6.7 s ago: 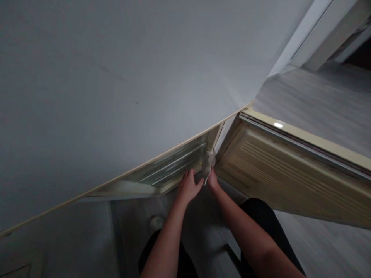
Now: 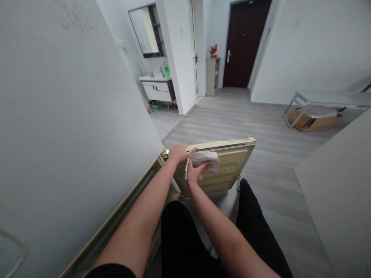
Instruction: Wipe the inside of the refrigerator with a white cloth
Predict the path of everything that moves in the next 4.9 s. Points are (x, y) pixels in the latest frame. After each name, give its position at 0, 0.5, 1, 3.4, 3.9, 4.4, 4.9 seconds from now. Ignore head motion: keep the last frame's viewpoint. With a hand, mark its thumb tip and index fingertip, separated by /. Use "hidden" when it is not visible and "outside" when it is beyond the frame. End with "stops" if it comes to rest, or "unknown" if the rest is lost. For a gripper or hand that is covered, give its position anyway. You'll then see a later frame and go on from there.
white cloth: (203, 161) (214, 158) (234, 153) (207, 163) (209, 165) (233, 154) (196, 163)
right hand: (191, 159)/(210, 162) (213, 154)/(223, 161) (238, 148)/(242, 149) (195, 172)/(202, 161) (203, 162)/(213, 161) (227, 148)/(235, 150) (182, 159)/(196, 162)

